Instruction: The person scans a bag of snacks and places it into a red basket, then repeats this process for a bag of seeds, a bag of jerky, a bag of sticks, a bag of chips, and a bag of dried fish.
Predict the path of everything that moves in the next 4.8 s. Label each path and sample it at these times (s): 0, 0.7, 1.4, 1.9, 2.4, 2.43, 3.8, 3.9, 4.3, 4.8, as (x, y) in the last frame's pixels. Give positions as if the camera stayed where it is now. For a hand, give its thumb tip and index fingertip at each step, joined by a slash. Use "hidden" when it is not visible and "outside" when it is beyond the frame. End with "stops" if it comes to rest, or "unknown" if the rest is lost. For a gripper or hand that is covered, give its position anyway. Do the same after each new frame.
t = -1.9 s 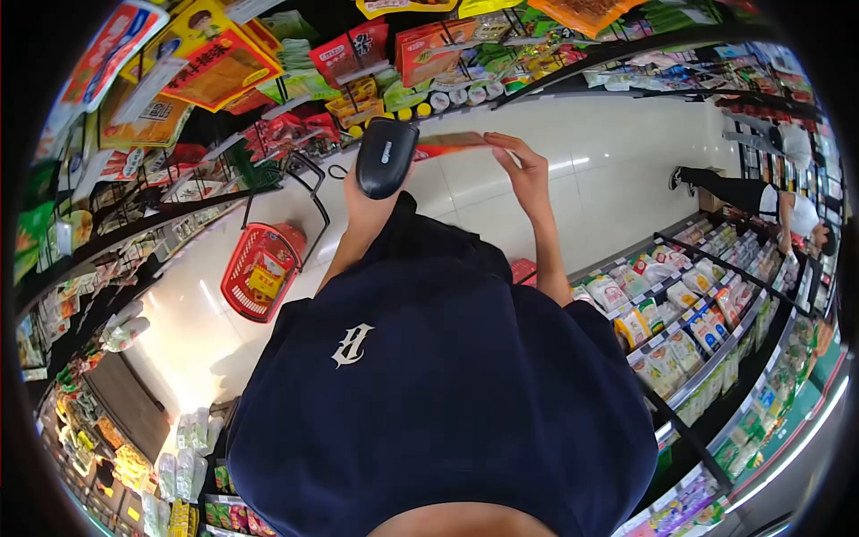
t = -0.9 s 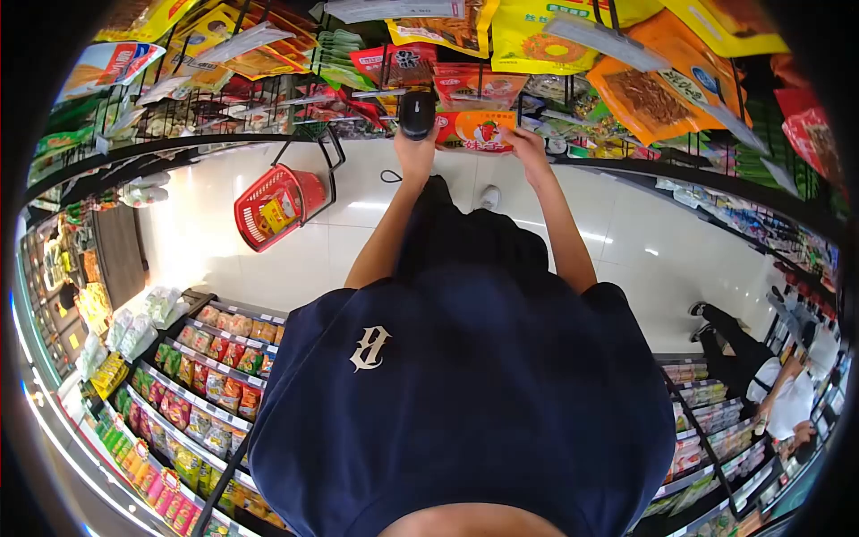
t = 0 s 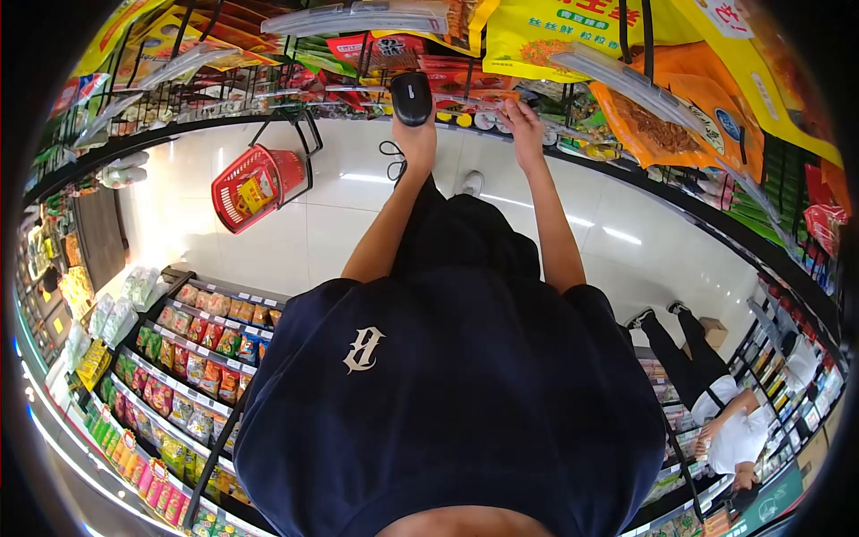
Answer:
black barcode scanner: (411, 97) (407, 89) (405, 82) (408, 117) (413, 164) (412, 171) (244, 286) (235, 291) (225, 289) (242, 288)
orange-red snack packet: (472, 105) (466, 88) stops
left hand: (434, 103)/(419, 97) (433, 97)/(411, 86) (430, 89)/(410, 82) (429, 126)/(407, 115) (419, 182)/(405, 166) (417, 189)/(403, 175) (249, 287)/(248, 286) (239, 290)/(240, 292) (227, 281)/(229, 284) (243, 281)/(244, 282)
right hand: (511, 103)/(504, 100) (511, 96)/(503, 97) (509, 85)/(503, 87) (507, 88)/(503, 90) (513, 107)/(512, 94) (516, 111)/(514, 101) (296, 164)/(303, 161) (273, 162)/(281, 159) (229, 190)/(234, 187) (253, 176)/(260, 175)

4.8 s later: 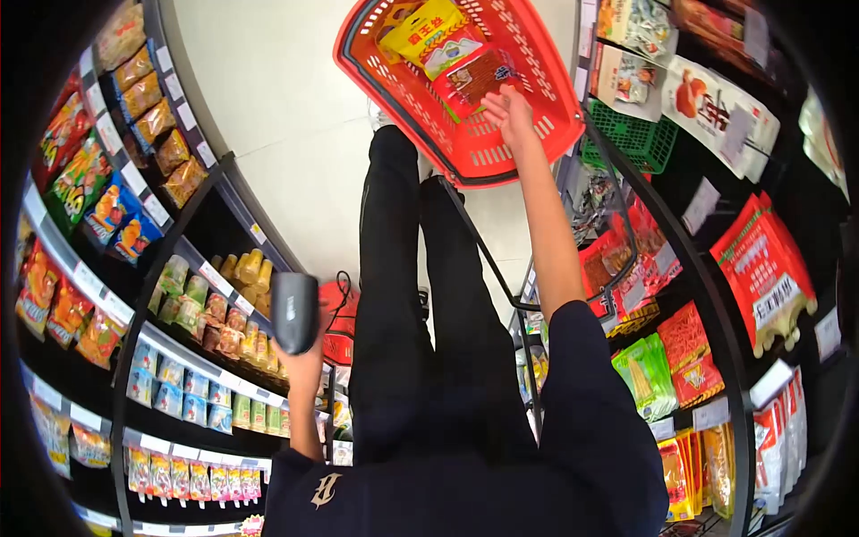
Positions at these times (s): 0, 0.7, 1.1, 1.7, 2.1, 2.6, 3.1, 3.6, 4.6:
black barcode scanner: (295, 311) (292, 299) (302, 317) outside outside outside (541, 509) (582, 464) (607, 428)
red packet of spicy sticks: (479, 81) (479, 81) (498, 103) outside outside outside (567, 494) (552, 457) (585, 419)
left hand: (319, 314)/(313, 307) (320, 291)/(317, 281) (337, 315)/(329, 304) outside outside outside (532, 516)/(542, 510) (566, 471)/(569, 462) (594, 433)/(598, 425)
right hand: (506, 85)/(499, 85) (458, 67)/(493, 80) (499, 115)/(499, 103) outside/(672, 497) outside (554, 519)/(576, 489) (533, 483)/(548, 483) (555, 452)/(555, 443) (587, 421)/(586, 414)

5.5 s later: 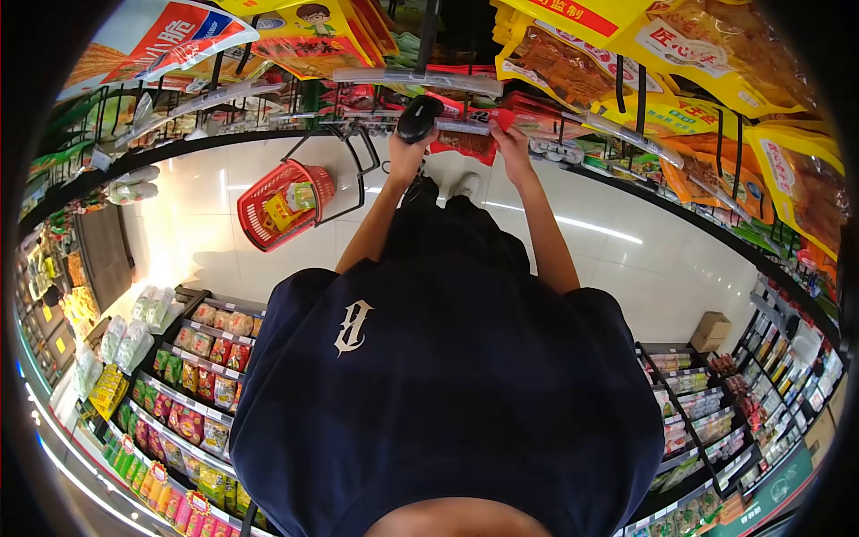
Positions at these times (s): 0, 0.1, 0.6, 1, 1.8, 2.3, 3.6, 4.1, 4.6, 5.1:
black barcode scanner: (419, 118) (418, 118) (422, 113) (410, 131) (354, 233) (292, 286) (274, 295) (280, 293) (276, 290) (268, 287)
red packet of spicy sticks: (466, 134) (463, 132) (468, 117) (472, 87) stops
green snack packets: (301, 196) (301, 196) (301, 196) (301, 196) (301, 196) (301, 196) (301, 196) (301, 196) (301, 201) (262, 205)
left hand: (437, 134)/(431, 127) (436, 133)/(427, 125) (438, 130)/(430, 125) (425, 148)/(413, 135) (363, 249)/(353, 239) (304, 295)/(297, 291) (279, 296)/(272, 295) (286, 286)/(285, 285) (282, 283)/(284, 284) (271, 286)/(265, 283)
right hand: (492, 123)/(487, 126) (490, 122)/(486, 124) (491, 101)/(487, 104) (495, 91)/(491, 93) (459, 172)/(453, 172) (328, 210)/(333, 199) (276, 215)/(280, 215) (293, 184)/(294, 179) (296, 196)/(299, 191) (256, 193)/(258, 194)

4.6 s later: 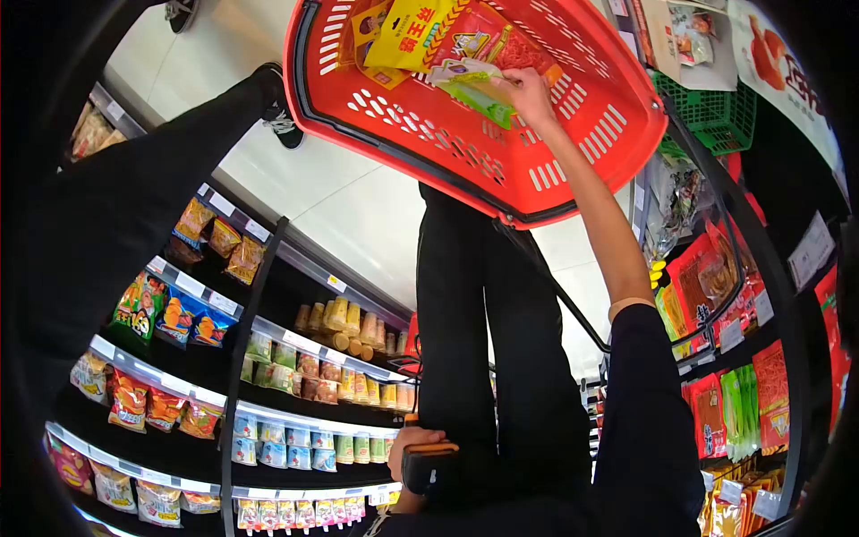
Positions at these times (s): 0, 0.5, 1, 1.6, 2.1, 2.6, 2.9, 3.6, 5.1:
black barcode scanner: (429, 466) (438, 483) outside outside (657, 517) (688, 469) (702, 465) (709, 470) (720, 465)
green snack packets: (475, 90) (562, 167) (596, 493) outside (634, 503) (662, 435) (689, 438) (696, 443) (729, 418)
left hand: (437, 442)/(432, 432) (446, 483)/(429, 474) outside outside (640, 522)/(651, 514) (670, 474)/(674, 465) (684, 470)/(688, 463) (691, 476)/(697, 468) (705, 473)/(710, 463)
right hand: (494, 82)/(502, 77) (632, 159)/(618, 150) (658, 512)/(650, 496) outside (644, 509)/(643, 503) (676, 432)/(675, 417) (698, 448)/(699, 429) (699, 455)/(705, 444) (718, 432)/(719, 427)

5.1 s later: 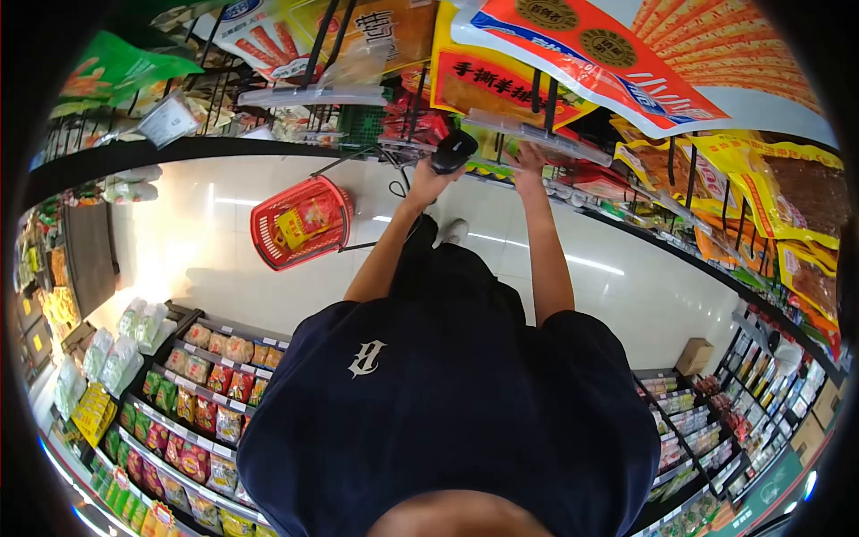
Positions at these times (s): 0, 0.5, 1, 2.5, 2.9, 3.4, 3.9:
black barcode scanner: (452, 150) (429, 221) (377, 286) (334, 349) (319, 342) (261, 358) (229, 335)
red packet with yellow chevron edge: (317, 213) (317, 213) (317, 213) (322, 206) (329, 202) (286, 247) (276, 267)
left hand: (466, 168)/(460, 162) (436, 241)/(427, 224) (389, 300)/(378, 290) (339, 342)/(338, 343) (325, 332)/(324, 334) (265, 353)/(264, 354) (240, 348)/(232, 335)
right hand: (520, 140)/(521, 137) (521, 157)/(514, 151) (460, 242)/(452, 241) (294, 236)/(302, 213) (311, 220)/(315, 218) (257, 257)/(259, 255) (250, 309)/(255, 295)

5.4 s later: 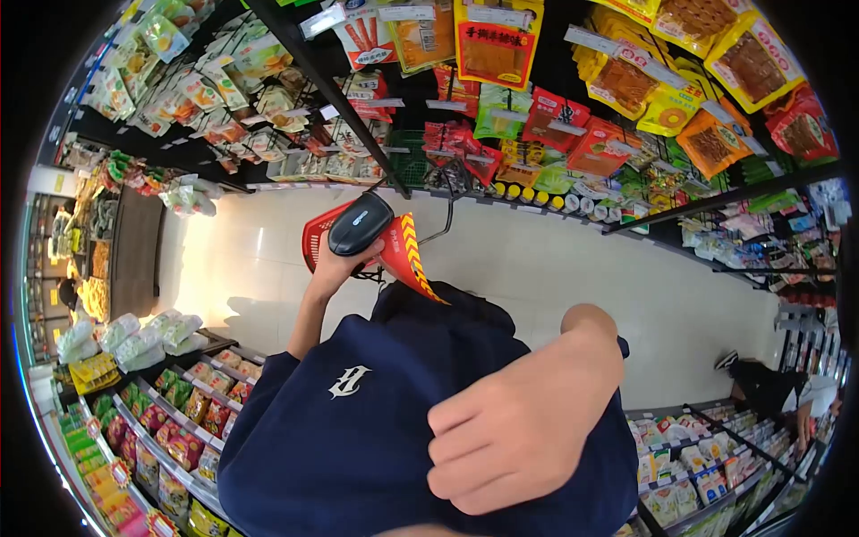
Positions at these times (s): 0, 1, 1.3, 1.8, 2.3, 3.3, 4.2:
black barcode scanner: (360, 223) (384, 121) (395, 110) (416, 91) (447, 129) (447, 134) (413, 144)
red packet with yellow chevron edge: (400, 255) (430, 137) (441, 124) (464, 106) (495, 126) (457, 168) (445, 150)
left hand: (383, 241)/(374, 226) (406, 131)/(395, 126) (415, 122)/(407, 120) (437, 100)/(428, 106) (455, 143)/(456, 132) (456, 153)/(455, 148) (427, 150)/(426, 153)
right hand: (493, 491)/(474, 479) (493, 142)/(485, 140) (479, 140)/(486, 132) (500, 120)/(507, 130) (517, 110)/(510, 113) (479, 126)/(469, 124) (465, 136)/(461, 144)

